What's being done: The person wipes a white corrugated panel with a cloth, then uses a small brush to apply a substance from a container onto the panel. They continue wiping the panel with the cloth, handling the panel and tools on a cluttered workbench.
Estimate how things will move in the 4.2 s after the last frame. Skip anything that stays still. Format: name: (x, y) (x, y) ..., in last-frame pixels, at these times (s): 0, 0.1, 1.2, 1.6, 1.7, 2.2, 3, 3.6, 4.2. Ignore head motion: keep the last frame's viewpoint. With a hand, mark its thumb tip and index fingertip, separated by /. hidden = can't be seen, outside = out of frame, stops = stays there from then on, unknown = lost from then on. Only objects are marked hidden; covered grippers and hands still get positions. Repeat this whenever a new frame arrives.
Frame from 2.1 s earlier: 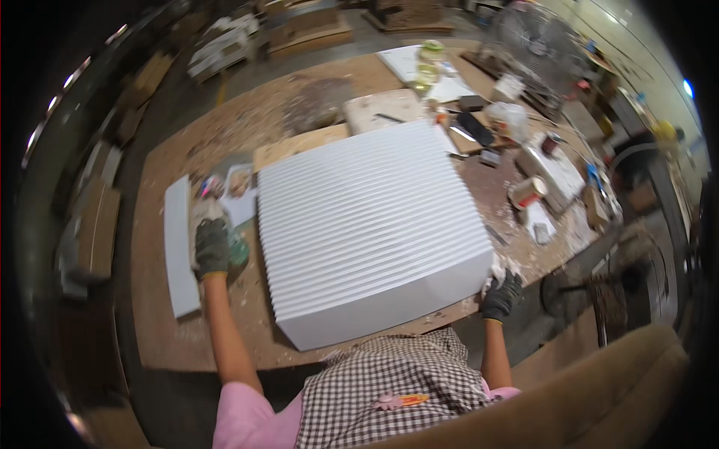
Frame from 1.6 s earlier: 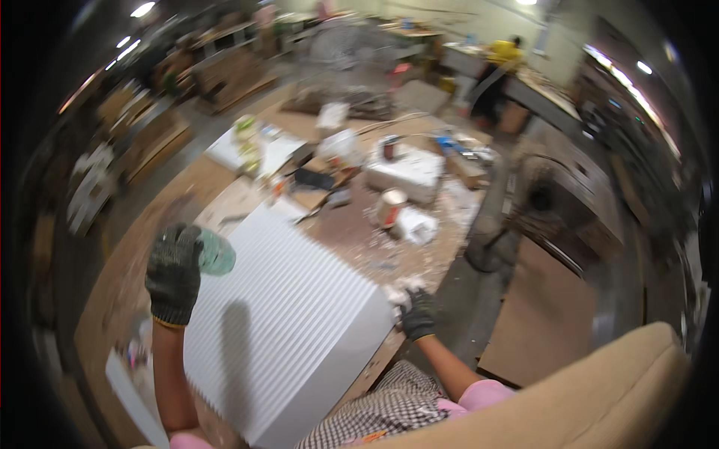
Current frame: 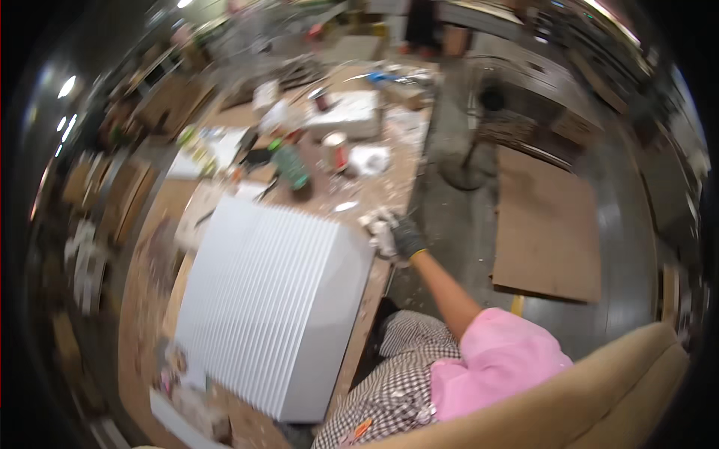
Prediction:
off-white wiping cloth: (381, 231) (372, 248) (361, 239) (252, 318) (249, 380) (254, 229) (288, 193) stops
long white panel: (331, 326) (331, 326) (313, 333) (292, 322) (294, 300) (299, 320) (297, 309) (288, 313) (287, 311)
thin metal scraper blade: (346, 207) (346, 207) (346, 207) (346, 207) (346, 207) (340, 210) (331, 215) (327, 199) (283, 216)
left hand: (263, 370)/(234, 368) (273, 392)/(247, 394) (282, 445)/(280, 437) (266, 407)/(268, 400) (268, 408)/(269, 401) (274, 409)/(277, 403) (270, 415)/(273, 408) (257, 415)/(254, 410) (250, 404)/(254, 402)
right hand: (381, 225)/(374, 219) (370, 235)/(362, 227) (353, 214)/(346, 217) (256, 304)/(253, 304) (274, 363)/(260, 358) (267, 224)/(270, 217) (338, 216)/(339, 210) (329, 202)/(330, 193) (287, 219)/(284, 213)

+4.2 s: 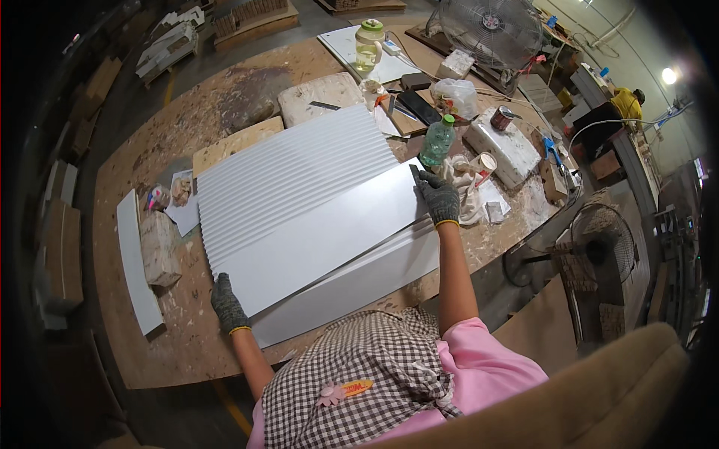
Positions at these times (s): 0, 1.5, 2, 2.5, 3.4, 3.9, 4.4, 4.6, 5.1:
thin metal scraper blade: (416, 176) (406, 176) (406, 176) (412, 174) (416, 174) (418, 171) (402, 179) (395, 183) (412, 173)
right hand: (418, 184)/(419, 176) (412, 186)/(415, 176) (414, 185)/(416, 175) (418, 181)/(421, 172) (415, 184)/(417, 174) (418, 182)/(420, 173) (409, 188)/(409, 180) (406, 190)/(405, 181) (418, 180)/(420, 172)

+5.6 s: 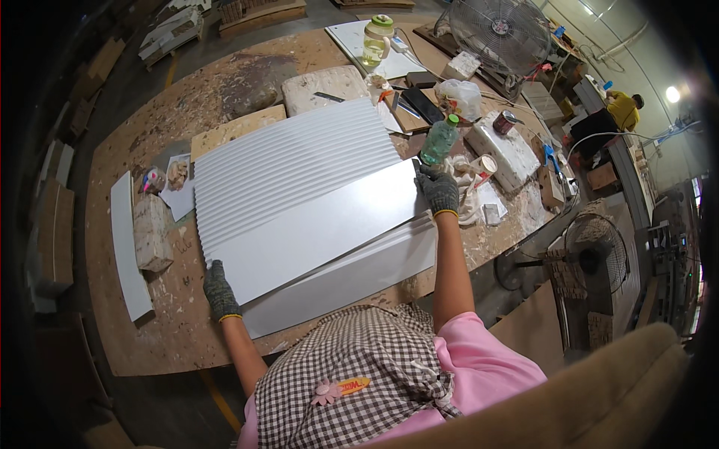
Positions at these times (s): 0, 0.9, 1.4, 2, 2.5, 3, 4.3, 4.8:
off-white wiping cloth: (464, 186) (464, 186) (464, 186) (459, 179) (354, 210) (382, 186) (315, 255) (351, 231)
thin metal scraper blade: (417, 169) (416, 170) (459, 191) hidden hidden hidden (452, 248) (452, 248)
left hand: (215, 262)/(220, 263) (215, 262)/(219, 263) (217, 262)/(220, 263) (208, 250)/(231, 247) (230, 260)/(229, 250) (219, 263)/(221, 262) (223, 277)/(220, 270) (222, 268)/(232, 262)
right hand: (420, 176)/(423, 168) (420, 178)/(423, 168) (459, 194)/(463, 189) (463, 192)/(465, 178) (394, 182)/(392, 166) (392, 169)/(388, 156) (328, 248)/(318, 225) (366, 207)/(381, 181)

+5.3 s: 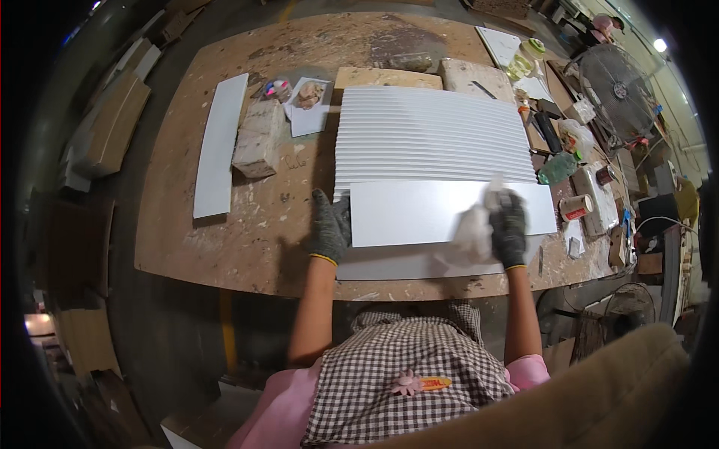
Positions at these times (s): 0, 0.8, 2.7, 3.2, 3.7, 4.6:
off-white wiping cloth: (477, 228) (359, 197) (548, 193) (568, 223) (472, 223) (565, 228)
long white panel: (452, 211) (457, 208) (450, 206) (469, 206) (442, 217) (427, 211)
left hand: (314, 191)/(354, 195) (329, 197)/(330, 194) (344, 196)/(343, 198) (319, 207)/(318, 187) (319, 209)/(316, 198) (306, 201)/(304, 193)
right hand: (487, 216)/(490, 196) (355, 210)/(340, 189) (561, 183)/(561, 180) (586, 213)/(576, 198) (457, 226)/(460, 199) (567, 239)/(579, 234)

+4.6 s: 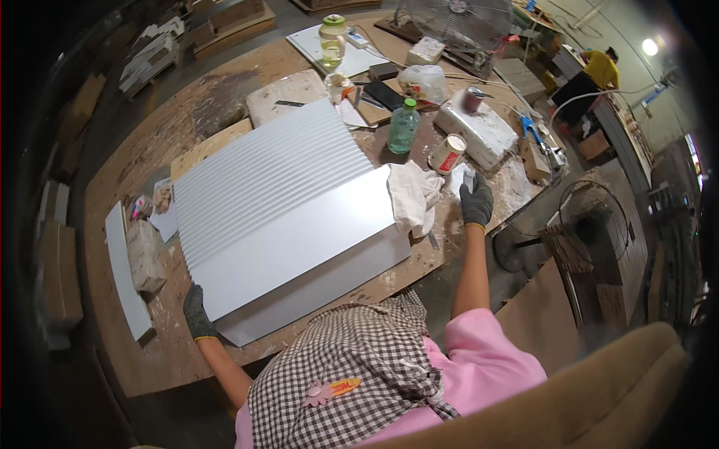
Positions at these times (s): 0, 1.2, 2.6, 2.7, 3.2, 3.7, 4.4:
long white panel: (303, 242) (312, 242) (314, 250) (318, 248) (312, 248) (308, 251) (319, 241)
small white-grey sanding pad: (470, 182) (432, 210) (344, 188) (331, 196) (350, 194) (279, 227) (191, 276)
left hand: (196, 290)/(195, 283) (205, 282)/(203, 284) (203, 294)/(206, 292) (202, 294)/(206, 293) (205, 291)/(209, 291) (205, 290)/(210, 290) (211, 286)/(214, 286)
right hand: (460, 191)/(473, 178) (429, 220)/(439, 198) (357, 203)/(349, 185) (348, 208)/(340, 194) (355, 212)/(351, 189) (297, 237)/(283, 228) (214, 282)/(202, 281)

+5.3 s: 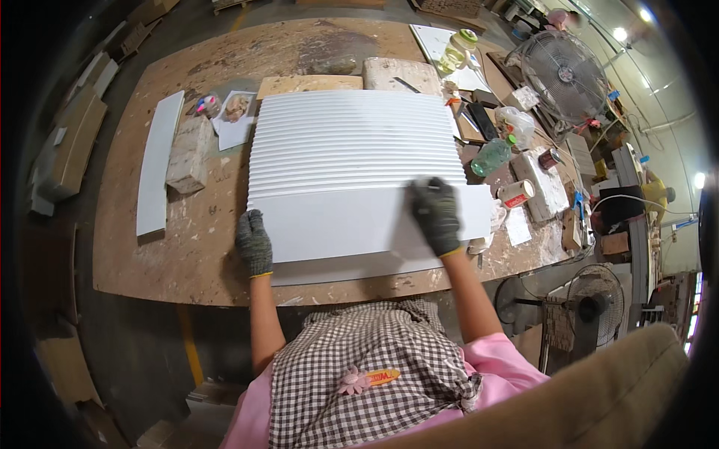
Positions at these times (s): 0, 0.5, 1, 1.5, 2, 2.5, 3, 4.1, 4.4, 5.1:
small white-grey sanding pad: (421, 183) (509, 217) (456, 241) (463, 225) (467, 221) (475, 218) (501, 191) (494, 194) (500, 195) (505, 195)
red and white paper cup: (516, 194) (516, 194) (516, 194) (516, 194) (529, 190) (531, 163) stops
small paste applicator: hidden hidden hidden hidden hidden (518, 199) (513, 200) (524, 205) (520, 208) (535, 206)
left hand: (254, 213)/(256, 214) (235, 207)/(235, 205) (353, 218)/(359, 196) (461, 247)/(450, 205) (465, 238)/(462, 206) (477, 234)/(469, 207) (504, 200)/(496, 190) (497, 205)/(489, 184) (502, 208)/(495, 184) (507, 208)/(501, 185)
right hand: (418, 196)/(415, 186) (522, 224)/(510, 211) (478, 248)/(458, 228) (475, 252)/(473, 234) (528, 187)/(536, 171) (522, 173)/(531, 163) (514, 201)/(511, 200) (529, 212)/(526, 212) (526, 215)/(522, 215) (536, 222)/(538, 219)

